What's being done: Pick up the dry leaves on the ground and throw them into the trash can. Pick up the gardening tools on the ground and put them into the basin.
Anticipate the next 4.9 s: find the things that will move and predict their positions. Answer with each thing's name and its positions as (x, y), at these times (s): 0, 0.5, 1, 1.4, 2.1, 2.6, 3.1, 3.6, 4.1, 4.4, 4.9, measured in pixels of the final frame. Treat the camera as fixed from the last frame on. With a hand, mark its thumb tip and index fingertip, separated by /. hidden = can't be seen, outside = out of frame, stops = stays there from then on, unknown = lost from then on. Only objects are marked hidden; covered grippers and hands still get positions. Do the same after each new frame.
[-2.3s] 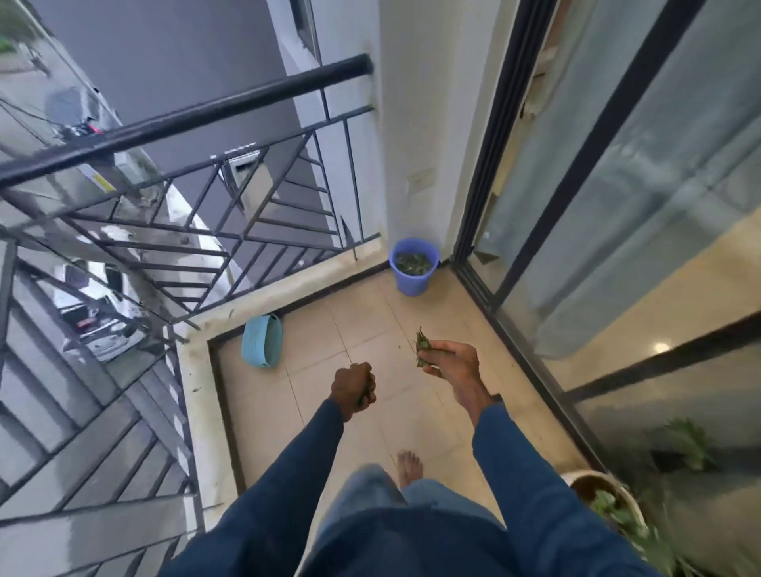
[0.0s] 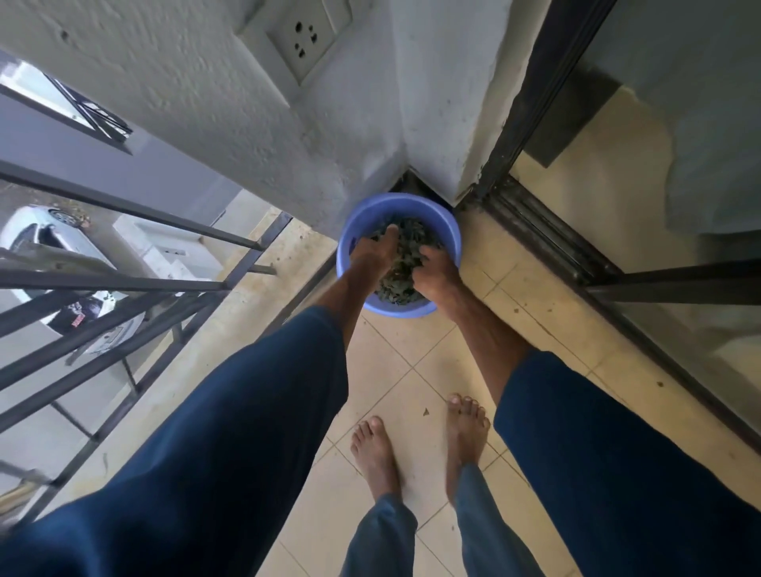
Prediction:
light blue plastic basin: (187, 469) (187, 469) (187, 469) (187, 469) (187, 469) (187, 469) (177, 483) (153, 528) (139, 543) outside outside
right hand: (416, 274)/(414, 254) (470, 334)/(464, 315) (539, 550)/(555, 537) outside outside outside (214, 553)/(212, 563) (173, 559)/(186, 541) (182, 569)/(184, 557) outside/(173, 571) outside

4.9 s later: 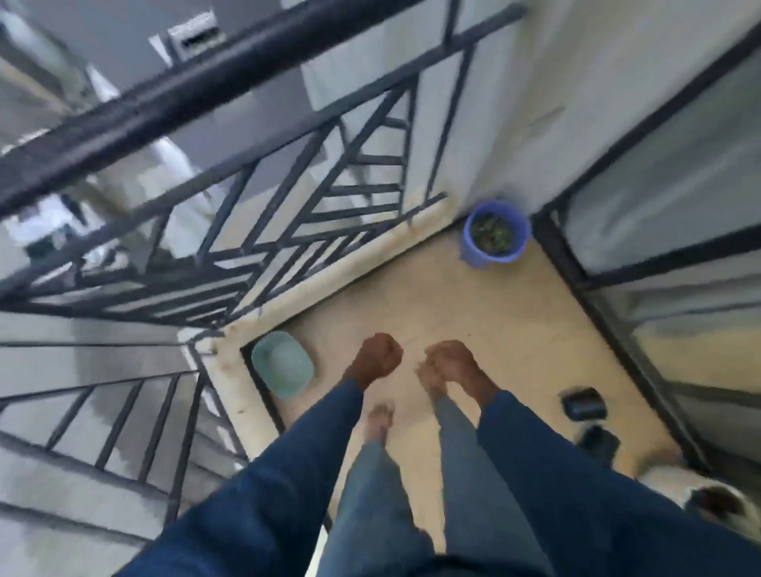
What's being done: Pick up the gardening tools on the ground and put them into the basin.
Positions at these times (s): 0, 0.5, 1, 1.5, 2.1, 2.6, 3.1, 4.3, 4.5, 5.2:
left hand: (393, 354)/(390, 368) (506, 455)/(500, 451) outside outside outside outside outside outside outside outside
right hand: (429, 363)/(426, 362) (584, 505)/(578, 504) outside outside outside outside outside unknown

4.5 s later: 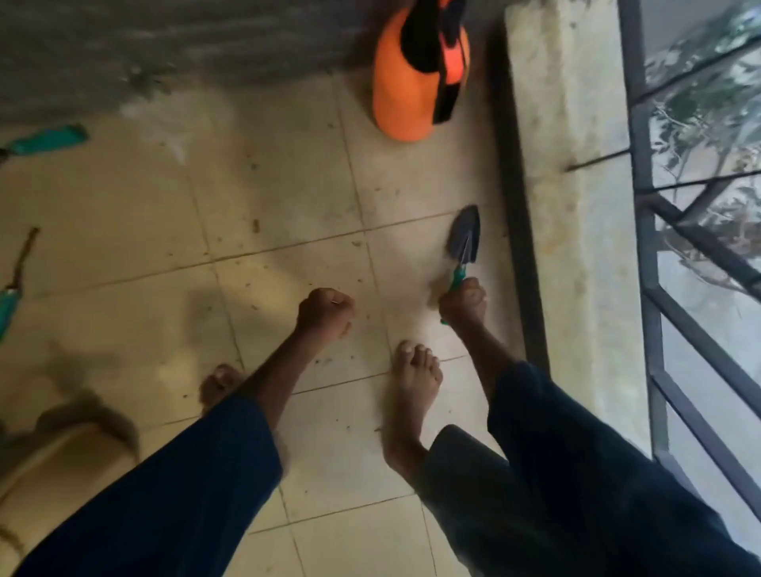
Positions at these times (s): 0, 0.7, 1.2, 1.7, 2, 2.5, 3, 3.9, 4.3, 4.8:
teal-handled trowel: (463, 252) (118, 322) (36, 353) (71, 359) (46, 362) (35, 355) (59, 335) outside hidden hidden
teal-handled weeder: (12, 292) (12, 292) (12, 292) (27, 286) (77, 306) (34, 352) (81, 329) outside hidden hidden
teal-handled hand rake: (36, 143) (36, 143) (36, 143) (36, 143) (36, 143) (36, 143) (39, 143) outside hidden hidden
left hand: (352, 306)/(352, 312) (54, 345)/(83, 342) outside (12, 372)/(29, 371) outside/(16, 383) outside (4, 325)/(7, 324) outside unknown
right hand: (465, 308)/(445, 297) (114, 319)/(116, 321) (25, 285)/(31, 275) (5, 323)/outside (34, 312)/(39, 308) (6, 354)/outside (28, 185)/outside outside unknown

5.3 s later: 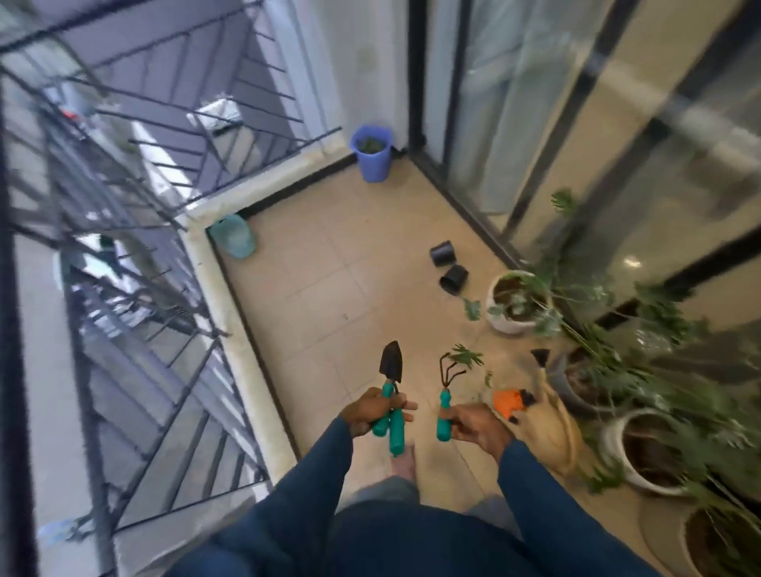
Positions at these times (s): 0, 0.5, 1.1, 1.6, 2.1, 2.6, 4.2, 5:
teal-handled trowel: (388, 383) (290, 295) (220, 210) (191, 192) (214, 226) (223, 241) (227, 221) (228, 224)
teal-handled weeder: (396, 428) (301, 318) (235, 213) (205, 186) (225, 223) (232, 239) (219, 221) (222, 225)
teal-handled hand rake: (446, 396) (331, 283) (245, 174) (209, 171) (234, 220) (237, 232) (224, 227) (224, 227)
left hand: (405, 399)/(405, 405) (303, 299)/(308, 304) (232, 199)/(239, 211) (199, 185)/(202, 187) (221, 223)/(222, 225) (229, 238)/(230, 241) (232, 221)/(235, 227) unknown
right hand: (437, 415)/(445, 415) (326, 299)/(334, 298) (247, 184)/(253, 188) (217, 179)/(216, 176) (233, 225)/(242, 225) (237, 236)/(240, 232) (234, 228)/(236, 228) (238, 233)/(242, 227)

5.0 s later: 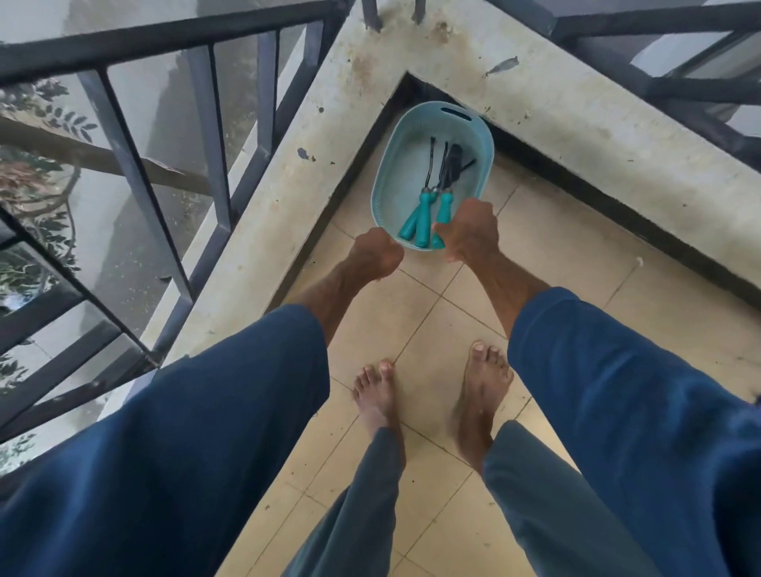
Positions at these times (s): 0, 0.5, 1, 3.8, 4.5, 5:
right hand: (436, 223)/(462, 212) (449, 323)/(453, 345) unknown

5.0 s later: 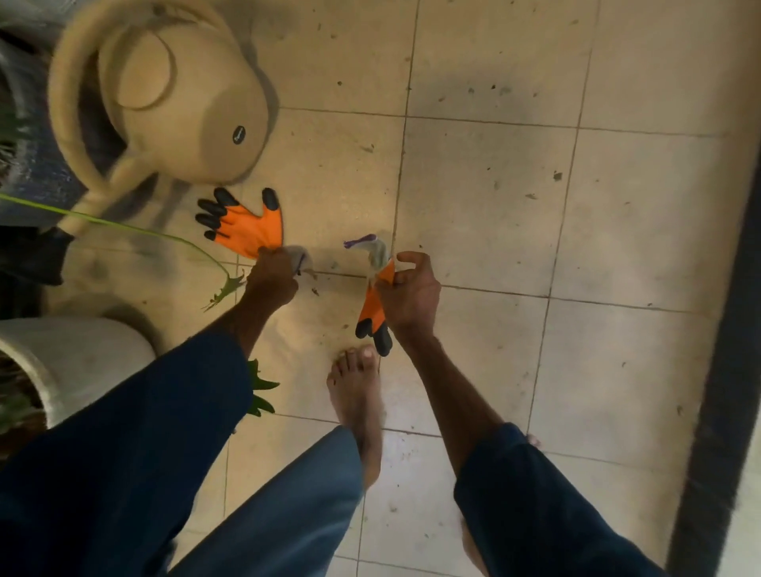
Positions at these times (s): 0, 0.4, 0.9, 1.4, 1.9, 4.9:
orange and black gardening glove: (377, 297) (484, 383) hidden hidden hidden outside
orange and black gardening glove: (250, 230) (390, 301) hidden hidden hidden outside
left hand: (289, 267)/(276, 239) (355, 347)/(359, 329) unknown
right hand: (383, 276)/(401, 261) (512, 346)/(506, 351) unknown

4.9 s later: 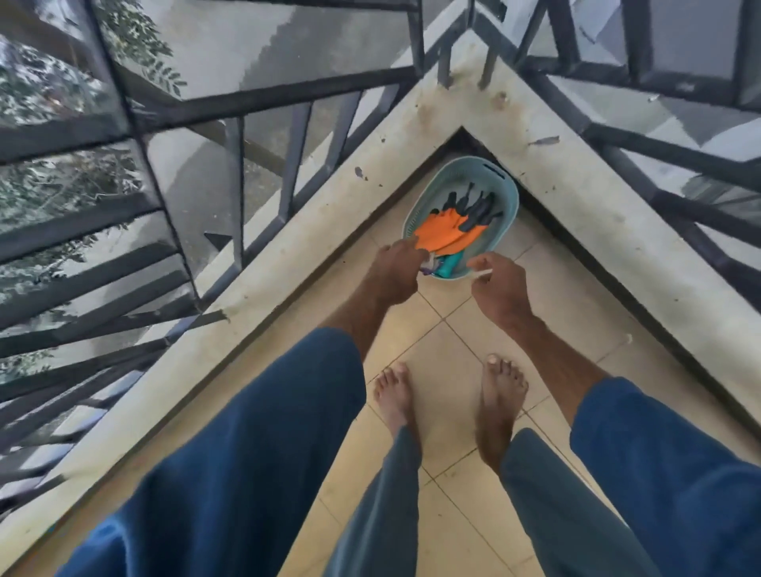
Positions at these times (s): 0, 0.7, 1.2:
orange and black gardening glove: (441, 227) outside hidden
left hand: (408, 272)/(424, 253) outside outside
right hand: (485, 285)/(473, 267) outside unknown

